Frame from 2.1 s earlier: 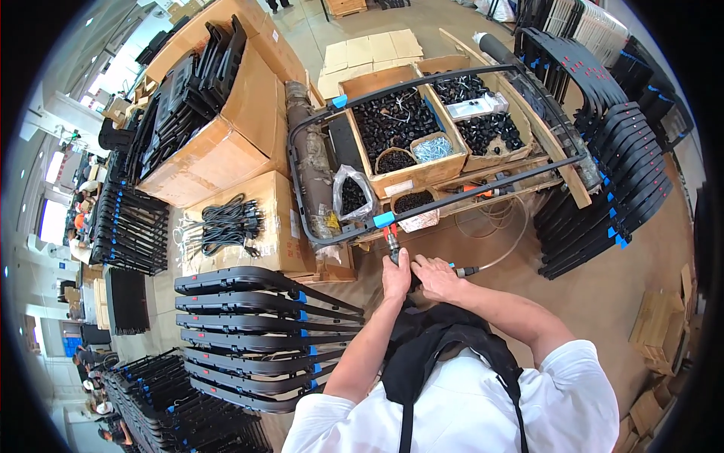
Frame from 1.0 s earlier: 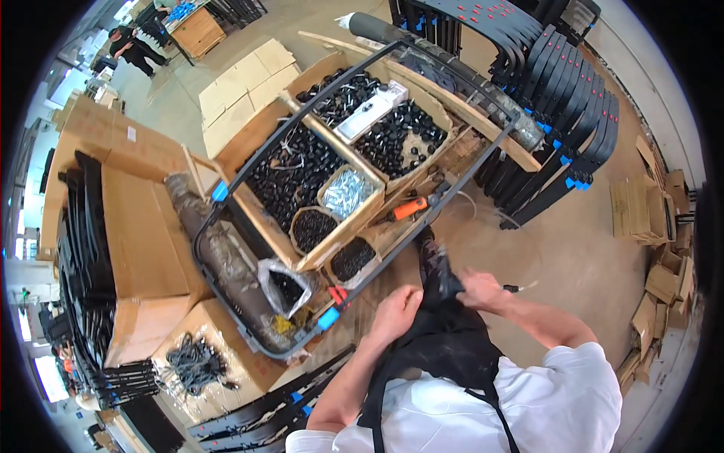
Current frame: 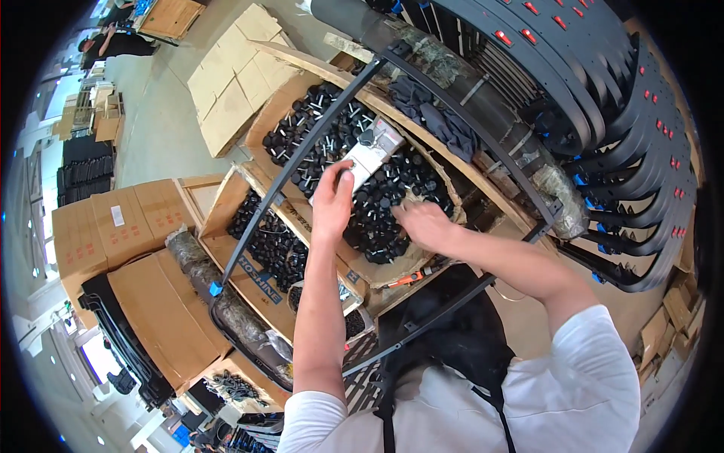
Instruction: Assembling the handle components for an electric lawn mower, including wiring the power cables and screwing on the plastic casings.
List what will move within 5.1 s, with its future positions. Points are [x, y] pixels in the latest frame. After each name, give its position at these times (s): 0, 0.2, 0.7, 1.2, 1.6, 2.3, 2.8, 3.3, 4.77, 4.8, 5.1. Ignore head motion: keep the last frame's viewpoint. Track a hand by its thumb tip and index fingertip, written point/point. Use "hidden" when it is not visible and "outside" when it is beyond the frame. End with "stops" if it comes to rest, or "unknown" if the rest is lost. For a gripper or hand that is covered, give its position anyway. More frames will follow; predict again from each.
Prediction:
black threaded knob: [343, 173] [336, 129] [363, 61] [364, 59] [362, 57] [362, 59] [364, 56] [365, 60] hidden hidden hidden
black threaded knob: hidden hidden [411, 230] [501, 242] [553, 235] [546, 235] [548, 229] [549, 235] hidden hidden hidden
left hand: [348, 174]/[351, 167] [330, 123]/[336, 119] [367, 63]/[362, 55] [364, 61]/[367, 48] [359, 59]/[366, 51] [370, 59]/[372, 49] [372, 59]/[372, 49] [377, 57]/[375, 49] [359, 59]/[326, 42] [348, 61]/[317, 47] [394, 58]/[372, 67]
right hand: [408, 223]/[404, 216] [391, 210]/[391, 203] [414, 232]/[410, 226] [498, 256]/[497, 235] [551, 246]/[555, 228] [544, 247]/[549, 228] [542, 235]/[559, 222] [537, 246]/[561, 238] [541, 230]/[557, 239] stops

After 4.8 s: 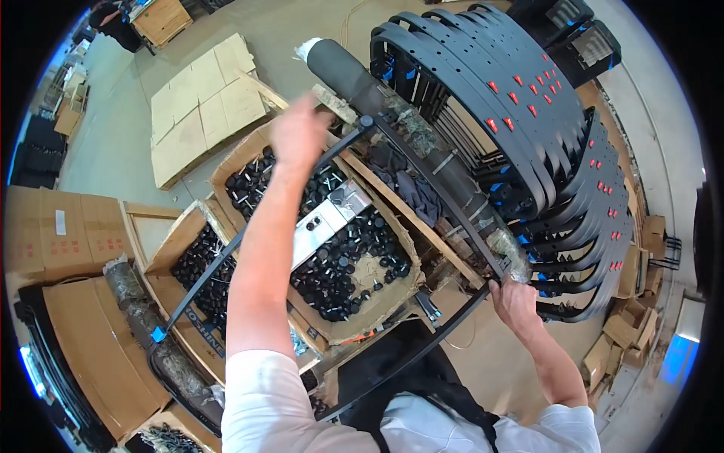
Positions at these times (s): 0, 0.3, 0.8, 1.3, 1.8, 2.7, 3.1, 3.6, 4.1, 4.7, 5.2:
black threaded knob: hidden hidden hidden [282, 170] [282, 216] [293, 338] [304, 371] [287, 395] [299, 405] [356, 399] [367, 395]
black threaded knob: hidden hidden hidden hidden [281, 165] [268, 143] [224, 226] [219, 240] [219, 237] hidden hidden
left hand: [338, 118]/[312, 96] [380, 123]/[356, 128] [272, 137]/[272, 136] [285, 182]/[280, 168] [212, 263]/[209, 250] [295, 342]/[295, 330] [308, 377]/[308, 359] [292, 400]/[286, 386] [305, 411]/[297, 396] [363, 406]/[356, 393] [369, 402]/[373, 391]
right hand: [493, 283]/[506, 290] [490, 285]/[506, 286] [493, 280]/[506, 285] [495, 283]/[510, 288] [289, 175]/[292, 170] [263, 150]/[264, 139] [230, 239]/[218, 226] [225, 248]/[217, 237] [218, 250]/[235, 232] [200, 250]/[200, 234] [207, 247]/[212, 229]

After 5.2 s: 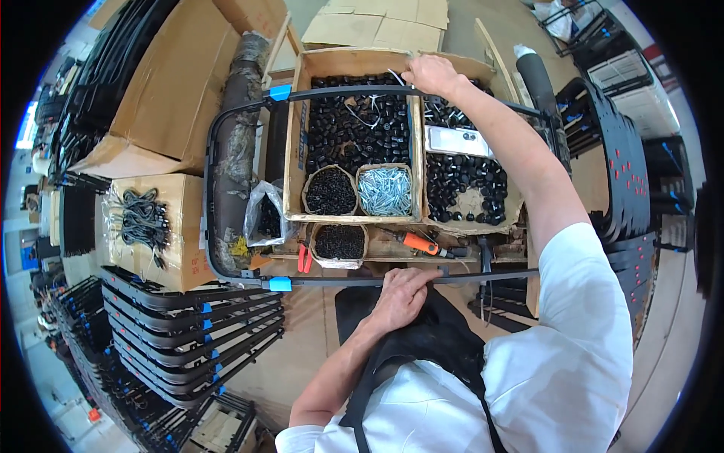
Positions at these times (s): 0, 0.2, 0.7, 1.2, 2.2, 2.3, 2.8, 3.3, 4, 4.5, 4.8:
black power cord with white and green leads: hidden hidden hidden hidden hidden hidden hidden hidden [152, 216] [134, 218] [57, 240]
left hand: [424, 292]/[438, 282] [420, 285]/[429, 275] [431, 288]/[434, 272] [440, 296]/[445, 285] [437, 288]/[433, 268] [431, 290]/[434, 271] [440, 285]/[445, 258] [156, 210]/[159, 210] [154, 217]/[160, 221] [125, 214]/[133, 213] [59, 243]/[67, 228]
right hand: [406, 78]/[415, 74] [410, 77]/[425, 79] [403, 66]/[426, 70] [444, 78]/[444, 73] [431, 74]/[434, 74] [434, 85]/[437, 83] [411, 86]/[417, 73] [450, 290]/[451, 271] [467, 287]/[473, 269] [465, 258]/[472, 254] [470, 282]/[478, 274]

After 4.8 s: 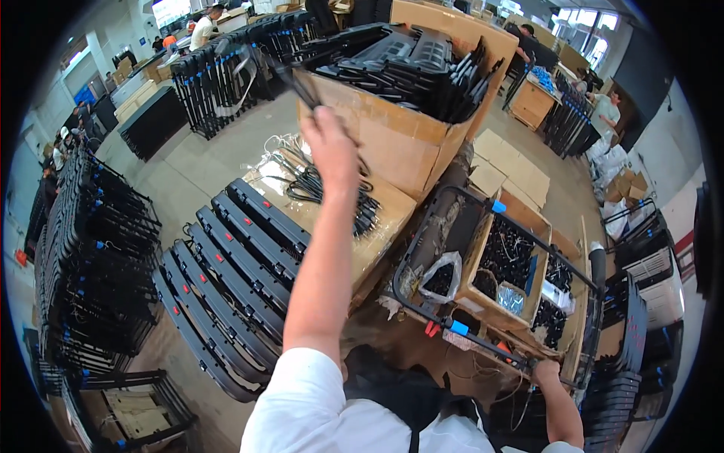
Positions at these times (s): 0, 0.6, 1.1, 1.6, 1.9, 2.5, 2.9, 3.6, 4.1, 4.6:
black power cord with white and green leads: [313, 104] [481, 292] [478, 304] [488, 308] [485, 318] [540, 349] [515, 384] [455, 394] [405, 353] [397, 348]
left hand: [322, 109]/[334, 115] [480, 302]/[473, 303] [478, 312]/[469, 319] [480, 321]/[475, 334] [481, 325]/[481, 341] [484, 339]/[492, 316] [497, 346]/[503, 342] [442, 355]/[450, 356] [403, 320]/[406, 323] [400, 317]/[405, 325]
right hand: [536, 378]/[539, 375] [531, 378]/[535, 371] [518, 369]/[530, 368] [514, 272]/[503, 276] [535, 259]/[531, 260] [553, 332]/[542, 344] [523, 378]/[514, 395] [460, 389]/[460, 404] [410, 355]/[408, 368] [404, 352]/[400, 364]

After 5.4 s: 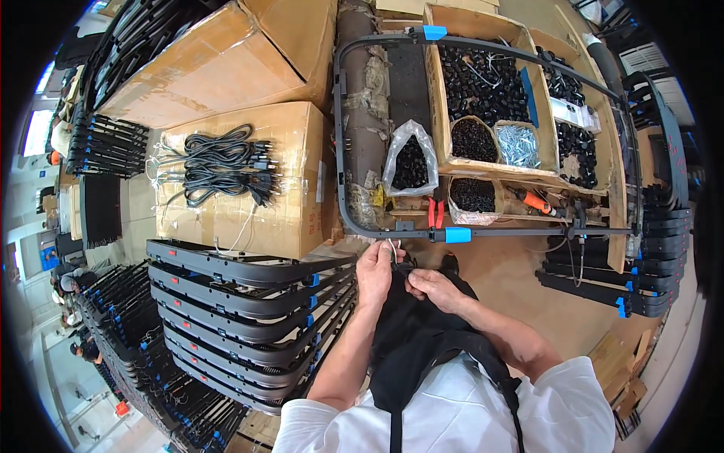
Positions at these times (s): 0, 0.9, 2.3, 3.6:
black power cord with white and green leads: [402, 270] [387, 274] [383, 213] [390, 210]
left hand: [386, 242]/[395, 244] [393, 287]/[399, 281] [390, 243]/[394, 243] [396, 231]/[403, 234]
right hand: [409, 277]/[410, 291] [399, 270]/[401, 268] [360, 174]/[374, 184] [422, 170]/[421, 164]

